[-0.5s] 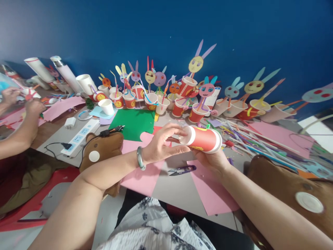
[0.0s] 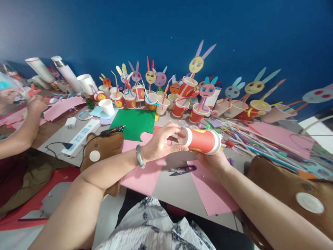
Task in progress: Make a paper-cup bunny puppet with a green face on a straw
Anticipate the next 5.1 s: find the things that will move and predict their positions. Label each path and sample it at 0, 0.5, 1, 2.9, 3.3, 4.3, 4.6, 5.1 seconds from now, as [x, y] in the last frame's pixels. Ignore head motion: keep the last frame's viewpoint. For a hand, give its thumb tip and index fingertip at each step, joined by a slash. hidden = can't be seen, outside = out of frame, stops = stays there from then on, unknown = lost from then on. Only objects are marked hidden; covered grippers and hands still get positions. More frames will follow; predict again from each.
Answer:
red paper cup with green and white straws: [201, 141] [201, 140] [188, 146] [190, 148] [191, 149] [188, 135] [191, 137] [194, 135]
left hand: [189, 151]/[184, 141] [189, 154]/[181, 126] [182, 131]/[186, 137] [185, 140]/[189, 142] [185, 139]/[187, 140] [181, 132]/[188, 133] [185, 134]/[190, 137] [177, 130]/[174, 118]
right hand: [197, 140]/[193, 131] [197, 139]/[191, 131] [189, 150]/[186, 145] [188, 143]/[185, 144] [185, 144]/[185, 146] [185, 145]/[195, 124] [187, 146]/[193, 126] [188, 143]/[194, 123]

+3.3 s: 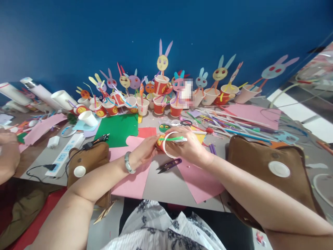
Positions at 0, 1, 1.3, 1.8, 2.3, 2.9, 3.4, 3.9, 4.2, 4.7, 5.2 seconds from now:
red paper cup with green and white straws: [170, 144] [165, 131] [166, 132] [170, 129] [163, 136] [162, 134] [167, 127] [156, 135] [150, 129] [147, 127] [150, 132]
purple-handled thread snips: [170, 165] [170, 165] [170, 165] [170, 165] [170, 165] [170, 165] [170, 165] [170, 165] [167, 166] [166, 157] [167, 141]
left hand: [163, 136]/[165, 135] [158, 129]/[165, 129] [160, 131]/[167, 133] [149, 129]/[147, 118] [158, 132]/[156, 127] [156, 129]/[157, 130] [146, 122]/[150, 120] [162, 142]/[159, 123] [157, 135]/[150, 122] [153, 132]/[148, 115] [161, 139]/[150, 122]
right hand: [163, 140]/[165, 142] [163, 141]/[168, 120] [165, 142]/[167, 122] [166, 139]/[168, 119] [164, 148]/[160, 129] [161, 150]/[167, 121] [168, 136]/[172, 118] [162, 146]/[161, 134] [175, 163]/[171, 163] [165, 157]/[167, 161] [167, 144]/[167, 144]

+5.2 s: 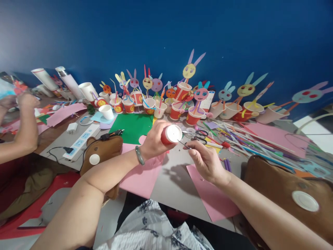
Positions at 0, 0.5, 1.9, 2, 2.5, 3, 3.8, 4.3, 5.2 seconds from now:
red paper cup with green and white straws: [171, 135] [171, 136] [173, 138] [172, 138] [175, 145] [178, 149] [177, 148] [171, 158] [170, 136]
purple-handled thread snips: [188, 147] [187, 144] [189, 145] [188, 145] [194, 147] [190, 151] [193, 151] [191, 157] [194, 141]
left hand: [181, 144]/[173, 126] [181, 145]/[172, 126] [182, 147]/[174, 129] [181, 147]/[174, 129] [181, 153]/[180, 135] [183, 157]/[184, 141] [181, 160]/[187, 139] [174, 171]/[184, 159] [177, 150]/[181, 126]
right hand: [189, 150]/[186, 150] [184, 147]/[185, 145] [185, 146]/[186, 150] [185, 146]/[186, 151] [185, 146]/[191, 147] [188, 151]/[183, 148] [194, 153]/[188, 147] [190, 158]/[184, 155] [190, 142]/[194, 144]

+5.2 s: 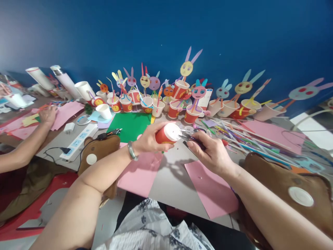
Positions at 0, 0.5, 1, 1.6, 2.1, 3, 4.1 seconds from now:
red paper cup with green and white straws: [168, 135] [169, 137] [169, 138] [170, 140] [169, 142] [166, 152] [166, 156]
purple-handled thread snips: [191, 139] [189, 141] [188, 141] [190, 144] [190, 146] [190, 154] [188, 157]
left hand: [175, 148]/[178, 124] [176, 147]/[179, 123] [175, 148]/[177, 124] [173, 152]/[181, 128] [171, 158]/[181, 134] [165, 170]/[183, 149] [161, 173]/[182, 152]
right hand: [187, 141]/[191, 142] [186, 142]/[190, 147] [186, 143]/[190, 147] [187, 144]/[191, 149] [188, 148]/[192, 151] [188, 155]/[197, 159] [189, 159]/[196, 164]

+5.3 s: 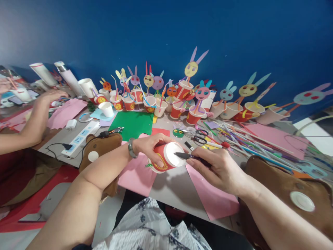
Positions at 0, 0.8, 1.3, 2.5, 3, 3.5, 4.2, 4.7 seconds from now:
red paper cup with green and white straws: [168, 156] [170, 151] [171, 149] [174, 141] stops
purple-handled thread snips: [190, 158] [192, 154] [190, 151] [188, 149] [188, 149] [189, 149] [191, 147] [191, 147]
left hand: [165, 171]/[186, 155] [170, 167]/[188, 148] [171, 164]/[187, 144] [183, 152]/[176, 128] [183, 152]/[176, 128] [182, 151]/[176, 128] [182, 152]/[180, 128] [181, 151]/[183, 130]
right hand: [189, 160]/[194, 165] [189, 155]/[200, 165] [188, 151]/[200, 164] [185, 151]/[191, 158] [184, 151]/[190, 157] [185, 149]/[191, 158] [187, 149]/[195, 153] [188, 149]/[197, 155]

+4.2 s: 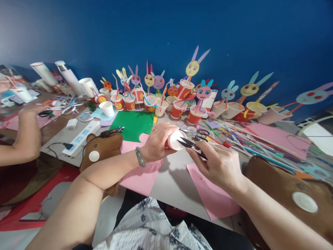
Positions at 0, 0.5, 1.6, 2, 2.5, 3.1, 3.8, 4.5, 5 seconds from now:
red paper cup with green and white straws: [174, 141] [174, 142] [174, 148] [171, 139] [165, 132] [171, 141] [178, 153] stops
purple-handled thread snips: [191, 147] [192, 147] [192, 152] [199, 141] [187, 148] [188, 146] hidden hidden hidden
left hand: [183, 152]/[180, 127] [181, 151]/[183, 130] [175, 160]/[191, 139] [178, 152]/[183, 128] [164, 116]/[167, 123] unknown
right hand: [188, 149]/[195, 153] [188, 149]/[198, 155] [192, 154]/[204, 162] [198, 146]/[201, 147] [188, 149]/[192, 150] [185, 148]/[184, 150] [183, 149]/[180, 150] unknown

